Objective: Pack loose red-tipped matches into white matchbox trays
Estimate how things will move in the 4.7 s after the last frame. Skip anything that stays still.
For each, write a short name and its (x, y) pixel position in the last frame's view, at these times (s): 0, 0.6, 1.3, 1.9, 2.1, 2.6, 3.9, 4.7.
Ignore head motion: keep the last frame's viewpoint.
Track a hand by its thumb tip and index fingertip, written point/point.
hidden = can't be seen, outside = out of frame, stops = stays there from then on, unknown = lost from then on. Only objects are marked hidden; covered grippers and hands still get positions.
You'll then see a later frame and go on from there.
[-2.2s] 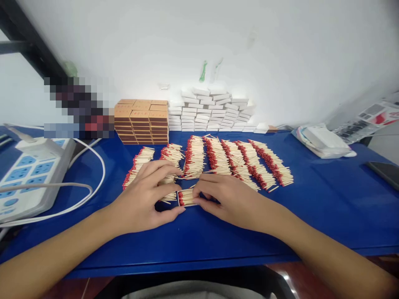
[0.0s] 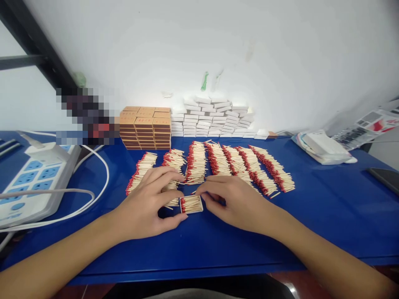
white matchbox tray: (191, 204) (192, 208) (192, 204) (191, 203) (191, 205) (191, 205) (194, 212) (194, 211)
few red-tipped matches: hidden (194, 187) (196, 188) (191, 200) hidden hidden hidden hidden
left hand: (184, 211)/(186, 199) (184, 214)/(186, 202) (184, 210)/(185, 200) (184, 210)/(185, 200) (184, 210)/(185, 200) (184, 212)/(185, 200) (185, 219)/(187, 206) (185, 216)/(188, 205)
right hand: (207, 196)/(199, 200) (201, 185)/(202, 187) (203, 186)/(206, 188) (198, 201)/(199, 204) (198, 197)/(197, 197) (202, 186)/(196, 186) (197, 189)/(200, 191) (195, 189)/(199, 189)

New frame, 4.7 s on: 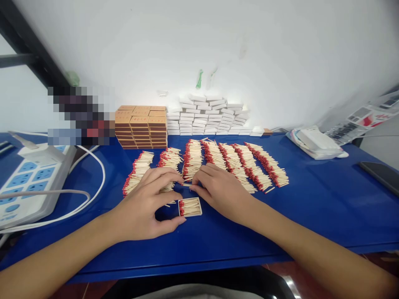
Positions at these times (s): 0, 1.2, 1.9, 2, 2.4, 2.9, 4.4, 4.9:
white matchbox tray: (190, 207) (189, 204) (187, 199) (187, 199) (187, 201) (187, 201) (186, 197) (181, 191)
few red-tipped matches: (187, 185) (187, 188) (187, 197) (187, 199) hidden hidden hidden hidden
left hand: (181, 213)/(184, 201) (182, 211)/(182, 200) (180, 206)/(180, 196) (180, 206)/(180, 196) (181, 207)/(182, 196) (181, 207)/(182, 196) (178, 204)/(180, 193) (174, 199)/(176, 186)
right hand: (192, 186)/(196, 186) (193, 185)/(196, 188) (194, 195)/(199, 201) (195, 196)/(199, 201) (198, 197)/(196, 203) (201, 202)/(193, 211) (189, 128)/(196, 136) (157, 119)/(171, 121)

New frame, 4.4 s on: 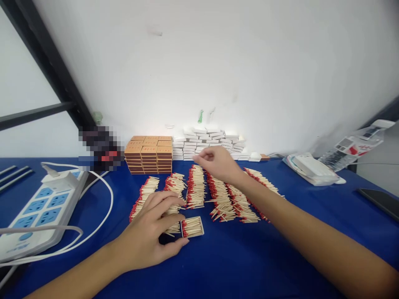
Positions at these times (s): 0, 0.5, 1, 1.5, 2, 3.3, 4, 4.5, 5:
white matchbox tray: (193, 228) (188, 221) (176, 193) (179, 196) (181, 198) hidden hidden hidden hidden
brown matchbox sleeve: (165, 149) (164, 151) (201, 180) (195, 187) (196, 191) (272, 153) (266, 153) stops
left hand: (184, 235)/(187, 222) (181, 229)/(183, 216) (171, 202)/(168, 190) (174, 206)/(172, 195) (175, 208)/(173, 193) (168, 200)/(171, 198) (171, 202)/(174, 201) stops
right hand: (194, 158)/(201, 165) (166, 149)/(179, 152) (204, 176)/(211, 185) (200, 186)/(204, 195) (200, 192)/(205, 194) (275, 141)/(275, 140) (268, 153)/(269, 152) (259, 158)/(256, 159) (263, 156)/(262, 157)

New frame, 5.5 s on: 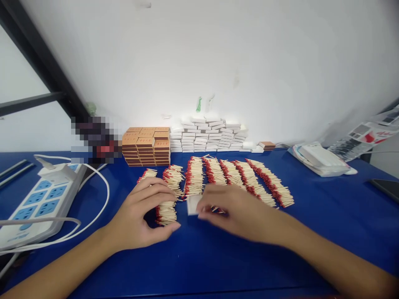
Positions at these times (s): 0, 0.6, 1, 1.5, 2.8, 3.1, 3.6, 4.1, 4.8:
white matchbox tray: (195, 204) (189, 231) (190, 230) (189, 223) (189, 224) (189, 224) (189, 225) (188, 220) (189, 222)
few red-tipped matches: hidden hidden hidden (191, 207) (191, 209) (192, 208) (193, 209) (188, 222) (188, 228)
left hand: (176, 220)/(178, 202) (181, 235)/(185, 217) (181, 235)/(183, 222) (183, 235)/(180, 220) (182, 235)/(180, 221) (181, 235)/(180, 221) (182, 233)/(181, 220) stops
right hand: (204, 211)/(202, 214) (198, 197)/(198, 200) (200, 200)/(200, 202) (201, 203)/(201, 204) (197, 206)/(201, 210) (195, 206)/(199, 205) (197, 202)/(201, 201) (194, 217)/(199, 218) (201, 201)/(204, 205)

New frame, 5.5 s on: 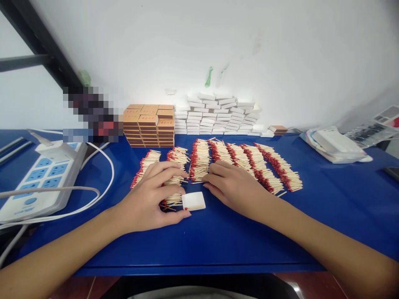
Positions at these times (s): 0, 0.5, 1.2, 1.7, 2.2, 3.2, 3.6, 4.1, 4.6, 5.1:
few red-tipped matches: hidden (196, 184) (194, 186) (194, 188) (193, 198) hidden hidden hidden hidden hidden
few red-tipped matches: hidden hidden hidden hidden hidden hidden (206, 178) (206, 177) (195, 196) hidden
right hand: (206, 182)/(206, 185) (205, 185)/(200, 186) (199, 185)/(200, 188) (197, 185)/(202, 188) (200, 189)/(204, 193) (204, 181)/(207, 184) (213, 175)/(214, 178) (215, 173)/(216, 177) (203, 188)/(204, 192) (214, 179)/(208, 183)

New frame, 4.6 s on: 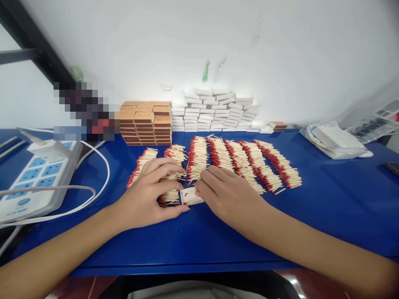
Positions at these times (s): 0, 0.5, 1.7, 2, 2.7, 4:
few red-tipped matches: hidden hidden (194, 185) (196, 185) (188, 197) hidden
right hand: (200, 187)/(201, 190) (211, 177)/(206, 181) (196, 184)/(199, 184) (197, 185)/(202, 185) (190, 194)/(195, 193) (198, 182)/(202, 184)

